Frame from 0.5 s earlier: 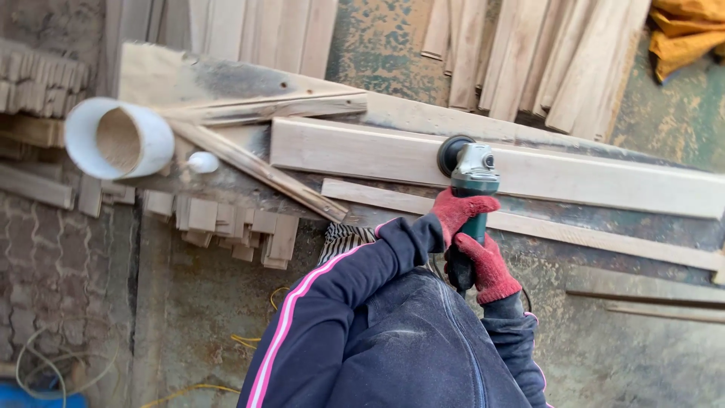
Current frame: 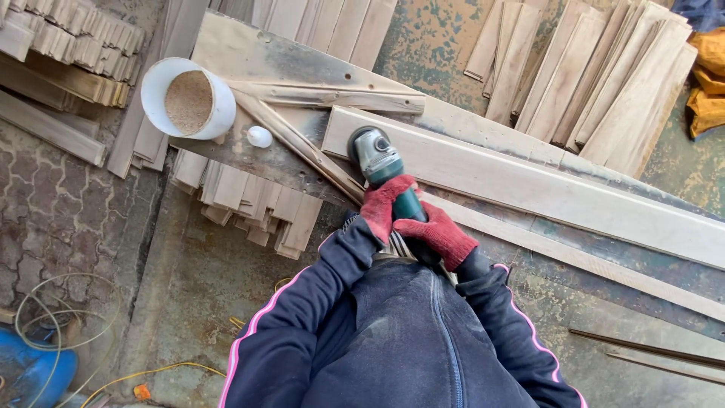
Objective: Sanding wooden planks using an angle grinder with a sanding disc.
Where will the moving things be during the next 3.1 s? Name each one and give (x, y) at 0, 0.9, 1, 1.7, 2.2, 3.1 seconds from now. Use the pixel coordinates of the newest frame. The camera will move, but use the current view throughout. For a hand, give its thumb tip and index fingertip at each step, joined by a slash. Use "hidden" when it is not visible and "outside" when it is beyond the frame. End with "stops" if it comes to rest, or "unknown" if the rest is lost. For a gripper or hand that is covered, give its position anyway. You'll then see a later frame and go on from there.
teal and silver angle grinder: (395, 190) (500, 220) (483, 212) (405, 177) (559, 224) (476, 200)
left hand: (420, 175)/(409, 175) (522, 228)/(506, 216) (504, 218)/(489, 209) (411, 168)/(416, 174) (582, 242)/(572, 223) (486, 195)/(480, 195)
right hand: (388, 227)/(402, 219) (477, 259)/(484, 260) (462, 254)/(470, 253) (408, 216)/(415, 207) (541, 249)/(542, 254) (478, 242)/(474, 233)

